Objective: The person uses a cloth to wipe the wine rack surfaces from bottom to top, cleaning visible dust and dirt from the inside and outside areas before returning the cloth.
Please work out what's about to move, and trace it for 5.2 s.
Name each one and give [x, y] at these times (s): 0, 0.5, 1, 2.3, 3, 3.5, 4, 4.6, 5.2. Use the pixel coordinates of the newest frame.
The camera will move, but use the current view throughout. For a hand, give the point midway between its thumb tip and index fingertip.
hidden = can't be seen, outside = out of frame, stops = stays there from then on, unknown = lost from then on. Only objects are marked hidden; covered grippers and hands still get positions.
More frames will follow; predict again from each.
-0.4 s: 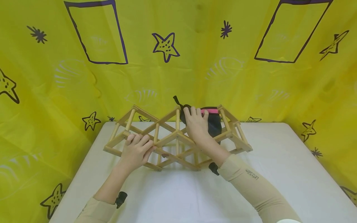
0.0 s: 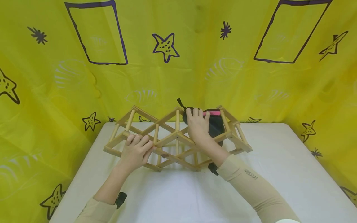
wooden lattice wine rack: [177, 136] [177, 136] [177, 136] [177, 136] [183, 133] [192, 130] [201, 128] [204, 127] [205, 127]
black cloth with pink stripe: [208, 124] [207, 124] [204, 123] [198, 111] [209, 121] [223, 128] [232, 137] [232, 144] [211, 152]
left hand: [155, 147] [155, 147] [155, 147] [155, 147] [164, 142] [173, 138] [182, 134] [185, 131] [170, 124]
right hand: [191, 119] [191, 118] [190, 118] [186, 107] [193, 119] [208, 125] [221, 133] [221, 140] [202, 151]

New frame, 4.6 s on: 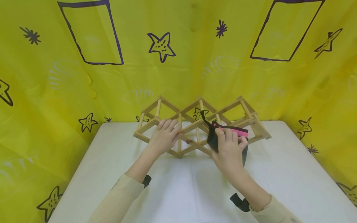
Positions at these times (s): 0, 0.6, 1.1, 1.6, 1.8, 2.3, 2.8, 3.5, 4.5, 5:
black cloth with pink stripe: [229, 143] [209, 151] [198, 149] [197, 148] [197, 147] [197, 148] [198, 148] [209, 156] [209, 156] [199, 151]
left hand: [182, 131] [166, 123] stops
right hand: [218, 139] [199, 150] [190, 149] [186, 148] [186, 147] [188, 144] [188, 146] [195, 151] [196, 151] [189, 146]

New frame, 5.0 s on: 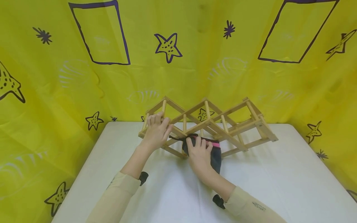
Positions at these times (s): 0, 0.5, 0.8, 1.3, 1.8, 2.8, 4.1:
black cloth with pink stripe: [204, 152] [204, 152] [212, 158] [201, 151] [207, 155] [211, 156] [259, 187]
right hand: [193, 147] [193, 148] [199, 152] [190, 147] [196, 149] [199, 152] [247, 178]

